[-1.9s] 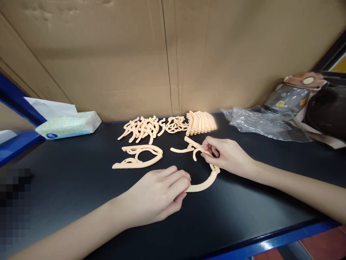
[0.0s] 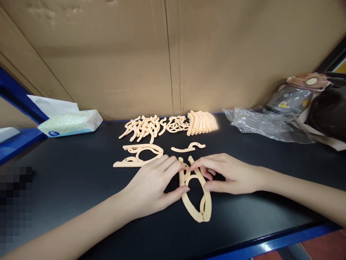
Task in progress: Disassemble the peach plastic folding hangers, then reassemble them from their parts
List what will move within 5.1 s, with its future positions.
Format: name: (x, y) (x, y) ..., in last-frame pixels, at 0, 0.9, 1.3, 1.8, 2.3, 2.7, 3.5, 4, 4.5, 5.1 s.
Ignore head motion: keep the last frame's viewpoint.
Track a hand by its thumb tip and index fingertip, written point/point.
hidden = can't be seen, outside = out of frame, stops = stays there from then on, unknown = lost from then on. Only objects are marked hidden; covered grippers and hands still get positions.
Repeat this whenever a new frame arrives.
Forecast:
peach plastic folding hanger: (196, 189) (185, 174) (185, 172) (184, 173) (184, 172) (183, 172) (183, 167) (183, 166) stops
small peach hanger clip piece: (189, 149) (188, 148) (194, 154) (201, 151) (209, 148) (211, 152) (206, 155) (206, 150) (206, 154) (208, 156)
left hand: (187, 185)/(185, 174) (180, 179)/(187, 179) (176, 174)/(185, 174) (173, 174)/(186, 170) (177, 174)/(186, 164) (190, 194)/(185, 163) (180, 177)/(183, 183) (184, 182)/(181, 183) (182, 177)/(177, 181) (181, 174)/(177, 178)
right hand: (202, 186)/(190, 173) (203, 156)/(198, 153) (207, 151)/(202, 153) (211, 153)/(207, 156) (218, 150)/(217, 156) (213, 153)/(218, 155) (210, 155)/(211, 157) (209, 154)/(210, 156) (210, 156)/(215, 163) (208, 162)/(214, 167)

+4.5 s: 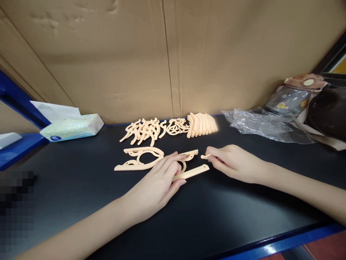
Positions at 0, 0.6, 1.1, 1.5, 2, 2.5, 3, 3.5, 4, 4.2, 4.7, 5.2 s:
small peach hanger clip piece: (207, 157) (209, 159) (209, 160) (210, 161) (210, 163) (210, 167) (210, 169) (213, 169) (213, 165) stops
left hand: (183, 180)/(179, 184) (182, 177)/(178, 181) (182, 177)/(183, 180) (183, 180)/(190, 177) (183, 181)/(190, 176) (182, 182)/(192, 176) (183, 182)/(191, 178) stops
right hand: (210, 159)/(215, 165) (209, 164)/(215, 170) (205, 168)/(215, 171) (204, 169)/(216, 171) (206, 169)/(215, 170) (207, 172)/(214, 169) (206, 173)/(213, 167) (205, 175)/(214, 170) (204, 173)/(217, 170) (203, 172)/(213, 172) (203, 171)/(215, 172) (203, 172)/(212, 170)

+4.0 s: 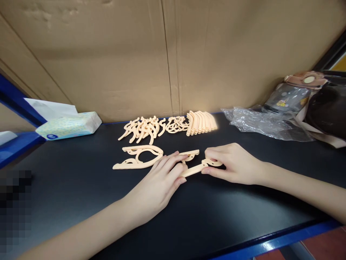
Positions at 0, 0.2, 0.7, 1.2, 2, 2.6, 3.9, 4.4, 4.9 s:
right hand: (204, 171)/(217, 168) (203, 170)/(213, 170) (203, 169)/(214, 170) (203, 170)/(212, 168) (204, 169)/(213, 168) (203, 171)/(218, 172) (204, 176)/(213, 174) (204, 173)/(212, 169) (204, 174)/(209, 166)

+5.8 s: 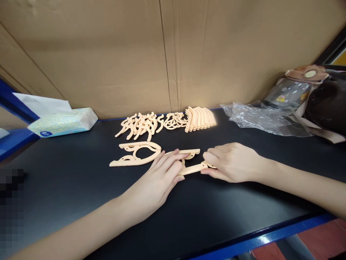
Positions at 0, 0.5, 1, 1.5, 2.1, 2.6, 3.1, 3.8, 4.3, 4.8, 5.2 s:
small peach hanger clip piece: (210, 165) (211, 167) (215, 168) (215, 171) (212, 157) (210, 151) (211, 158) (212, 168) (209, 170) (209, 170) hidden
left hand: (182, 176)/(185, 178) (181, 177)/(186, 177) (182, 177)/(186, 178) (187, 183)/(184, 162) (186, 183)/(185, 160) (187, 183)/(185, 162) (187, 183)/(186, 161) (186, 183)/(184, 161) (183, 180)/(184, 159) (181, 179)/(185, 158) (182, 181)/(186, 153)
right hand: (203, 171)/(212, 164) (203, 170)/(213, 165) (204, 170)/(214, 166) (214, 180)/(216, 179) (218, 165)/(218, 170) (218, 162)/(214, 167) unknown

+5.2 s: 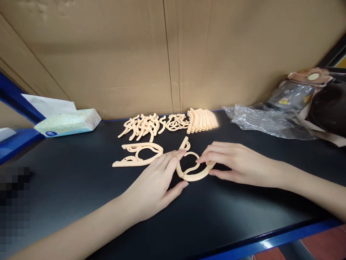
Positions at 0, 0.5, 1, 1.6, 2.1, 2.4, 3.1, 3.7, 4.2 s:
peach plastic folding hanger: (192, 164) (192, 167) (194, 170) (204, 186) (197, 185) (189, 170) (190, 176) stops
left hand: (184, 182)/(188, 154) (169, 175)/(190, 161) (175, 173)/(189, 160) (191, 198)/(192, 158) (195, 212)/(195, 160) (186, 185)/(186, 155) (190, 204)/(191, 153) (189, 196)/(191, 155) (189, 197)/(190, 156)
right hand: (211, 171)/(199, 166) (213, 163)/(199, 159) (214, 167)/(198, 165) (210, 177)/(189, 160) (203, 168)/(194, 156) (205, 170)/(213, 171) (208, 177)/(215, 176) (206, 177)/(216, 176) (206, 177)/(213, 177)

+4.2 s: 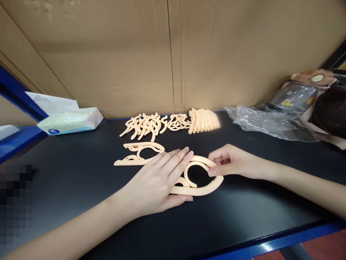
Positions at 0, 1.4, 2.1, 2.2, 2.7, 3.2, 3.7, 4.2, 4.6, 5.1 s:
peach plastic folding hanger: (191, 176) (143, 149) stops
left hand: (191, 197)/(193, 156) (140, 153)/(145, 137) (142, 163)/(148, 139) (141, 163)/(148, 139) (140, 161)/(145, 133) (127, 162)/(139, 135) (131, 161)/(141, 139) (133, 161)/(141, 141) (131, 162)/(141, 139) (128, 160)/(138, 135)
right hand: (209, 177)/(215, 177) (207, 156)/(202, 158) (207, 159)/(202, 161) (207, 159)/(202, 161) (208, 160)/(202, 162) (208, 161)/(203, 163) stops

